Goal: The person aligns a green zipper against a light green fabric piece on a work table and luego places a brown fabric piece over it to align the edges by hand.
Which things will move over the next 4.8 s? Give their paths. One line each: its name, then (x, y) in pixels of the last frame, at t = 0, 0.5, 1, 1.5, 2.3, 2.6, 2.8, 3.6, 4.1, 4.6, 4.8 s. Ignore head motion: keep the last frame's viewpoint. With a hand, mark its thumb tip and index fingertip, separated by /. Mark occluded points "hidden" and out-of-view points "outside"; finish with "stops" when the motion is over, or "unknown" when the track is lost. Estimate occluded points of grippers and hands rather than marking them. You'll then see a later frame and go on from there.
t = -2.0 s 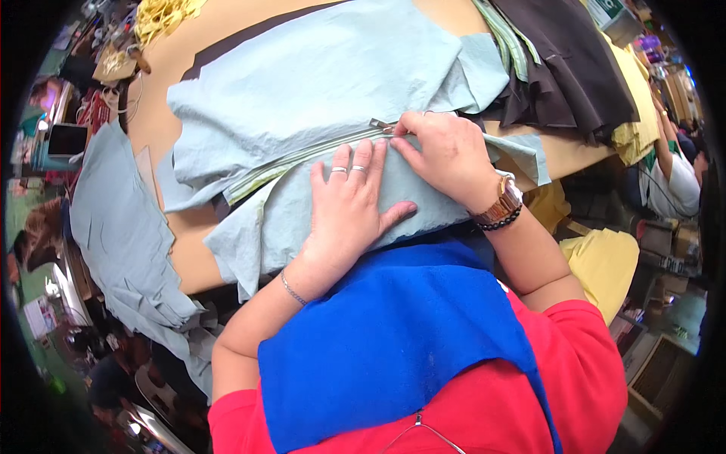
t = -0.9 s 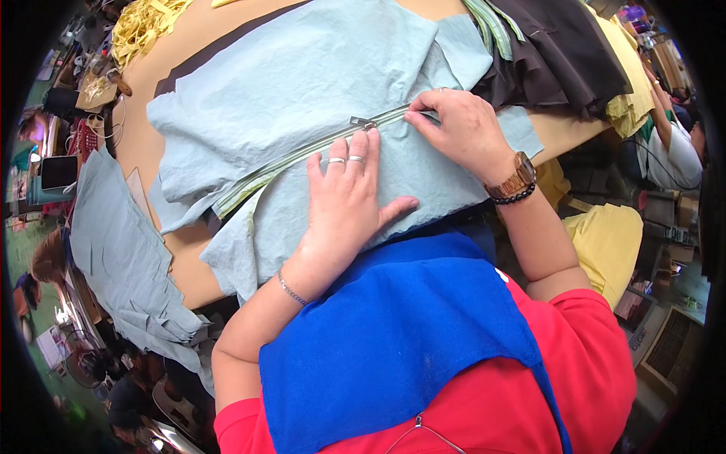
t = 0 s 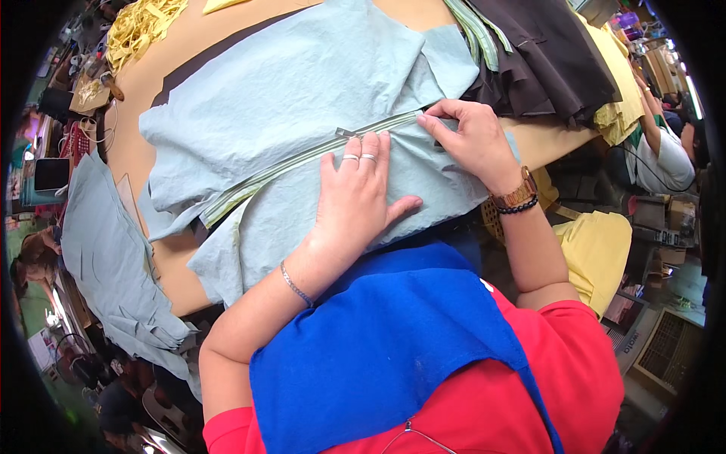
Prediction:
light green zippered panel with brown lining: (320, 138) (323, 138) (322, 139) (323, 140) (287, 161) (282, 162) (281, 161) (276, 159) (271, 162) stops
left hand: (415, 200)/(380, 135) (415, 199)/(380, 134) (418, 196)/(379, 134) (416, 197)/(379, 133) (270, 195)/(254, 172) (270, 187)/(262, 183) (266, 182)/(260, 183) (263, 186)/(255, 187) (229, 199)/(225, 200) (222, 206)/(224, 210) (212, 201)/(213, 204)
right hand: (424, 120)/(429, 118) (423, 125)/(428, 120) (425, 122)/(430, 120) (421, 124)/(424, 109) (332, 197)/(316, 165) (324, 204)/(306, 170) (324, 205)/(307, 167) (297, 224)/(275, 182) (296, 223)/(275, 179) (292, 224)/(267, 182) (291, 224)/(268, 182)

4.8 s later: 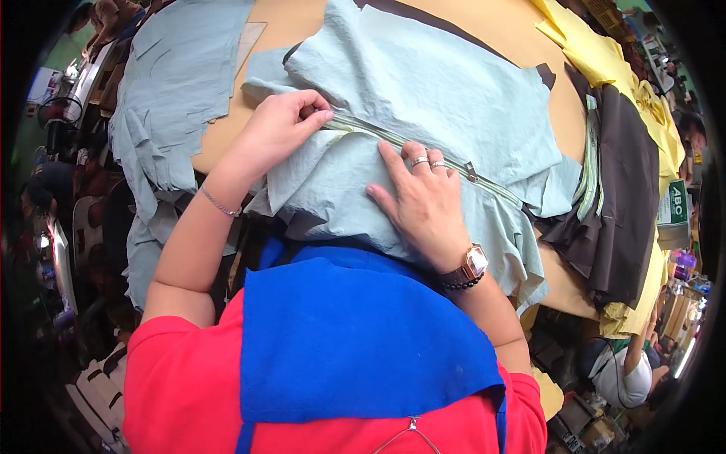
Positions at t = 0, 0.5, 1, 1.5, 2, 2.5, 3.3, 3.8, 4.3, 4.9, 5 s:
left hand: (329, 113)/(324, 116) (337, 111)/(335, 105) (258, 146)/(281, 120) (358, 146)/(365, 127) (376, 149)/(371, 144) (373, 134)/(364, 133) (348, 130)/(338, 129) (348, 129)/(336, 123) (323, 126)/(316, 122) (323, 119)/(316, 117) (319, 119)/(312, 117)
right hand: (372, 189)/(386, 145) (368, 187)/(385, 143) (369, 188)/(386, 143) (368, 189)/(385, 144) (374, 193)/(391, 154) (374, 194)/(392, 155) (373, 188)/(386, 143) (372, 188)/(387, 145) (347, 176)/(362, 134) (346, 173)/(351, 130) (344, 173)/(350, 129)

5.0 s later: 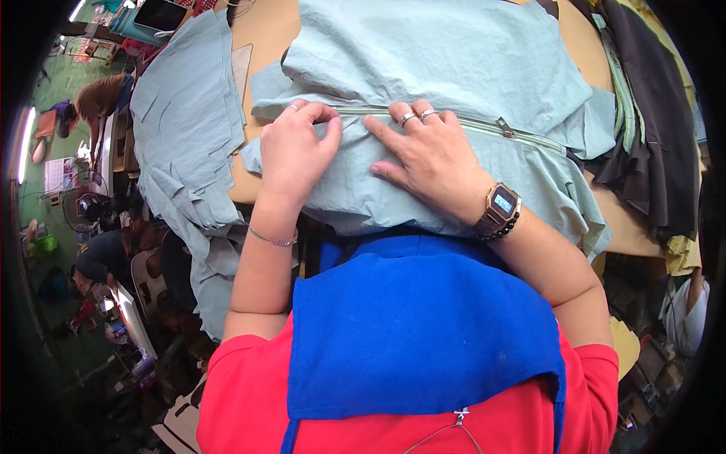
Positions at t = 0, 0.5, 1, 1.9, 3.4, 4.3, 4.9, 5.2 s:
light green zippered panel with brown lining: (417, 110) (417, 112) (422, 112) (472, 133) (173, 287) (192, 347) stops
brown fabric panel with green zipper: (662, 116) (662, 116) (662, 116) (662, 116) (662, 116) (669, 121) (594, 92) (520, 112)
left hand: (336, 119)/(329, 118) (328, 121)/(323, 121) (326, 117)/(318, 117) (319, 116)/(320, 101) (151, 286)/(147, 287) (213, 124)/(206, 107) (454, 115)/(463, 77) (435, 116)/(446, 85)
right hand: (378, 165)/(370, 119) (378, 166)/(369, 117) (378, 165)/(370, 116) (385, 178)/(390, 113) (590, 147)/(581, 105) (659, 108)/(661, 112) (583, 98)/(573, 101) (556, 90)/(551, 83)

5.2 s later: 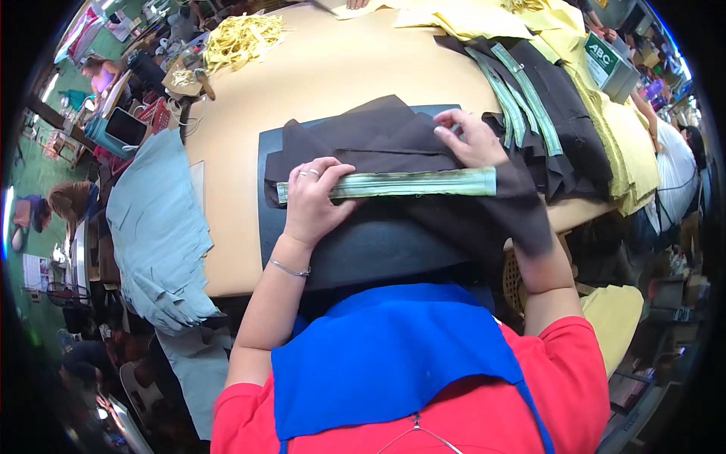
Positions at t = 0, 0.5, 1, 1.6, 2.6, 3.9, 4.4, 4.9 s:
brown fabric panel with green zipper: (403, 165) (379, 171) (375, 251) (369, 204) (349, 136) stops
left hand: (350, 193)/(349, 166) (342, 196)/(344, 185) (281, 246)/(288, 236) (264, 170)/(263, 162) unknown
right hand: (434, 133)/(432, 130) (446, 210)/(442, 193) (488, 249)/(483, 210) (473, 114)/(467, 105) (590, 205)/(570, 176) (629, 355)/(601, 309) (631, 350)/(591, 284) (644, 310)/(596, 217)

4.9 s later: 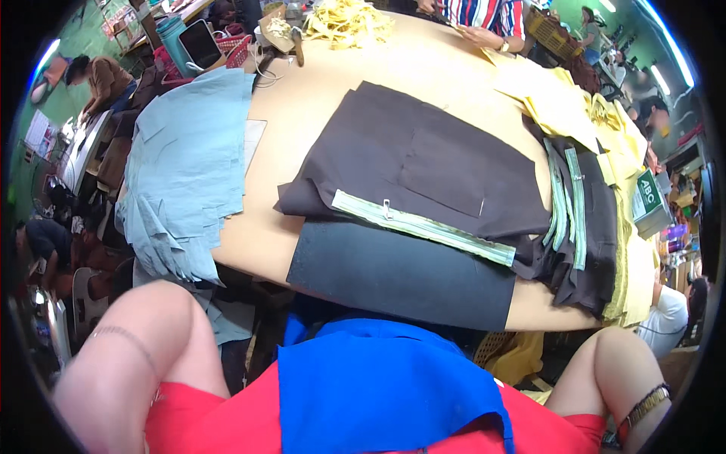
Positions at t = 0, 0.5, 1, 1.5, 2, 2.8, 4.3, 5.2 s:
light green fabric piece: (187, 165) (187, 165) (186, 157) (202, 152) (190, 157) (326, 201) (408, 299) (414, 290)
right hand: (622, 406)/(623, 347) (444, 254)/(443, 238) (412, 260)/(414, 247) (397, 249)/(398, 236) (221, 173)/(233, 162) (364, 196)/(352, 198) (466, 276)/(480, 257) (448, 251)/(452, 249)

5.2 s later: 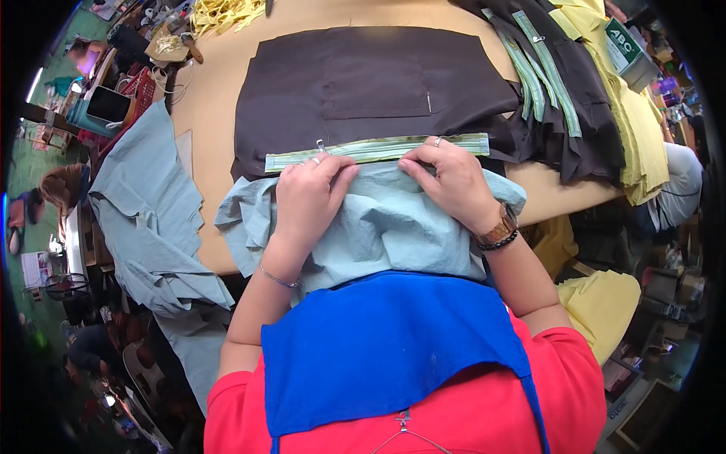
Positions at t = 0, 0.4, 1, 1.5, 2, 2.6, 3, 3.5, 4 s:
light green fabric piece: (374, 225) (375, 218) (378, 220) (379, 216) (379, 216) (379, 220) (378, 219) (383, 217) (389, 213)
left hand: (356, 172)/(350, 169) (358, 162)/(350, 161) (364, 161)/(351, 159) (363, 158)/(350, 158) (365, 160)/(353, 158) (412, 207)/(393, 159) (415, 208)/(398, 159) (439, 208)/(416, 154) (439, 213)/(413, 155)
right hand: (403, 165)/(410, 162) (405, 158)/(411, 156) (408, 157)/(414, 156) (408, 155)/(414, 154) (406, 156)/(415, 153) (429, 153)/(434, 150) (428, 151)/(434, 149) (441, 154)/(440, 148) (513, 164)/(506, 150)

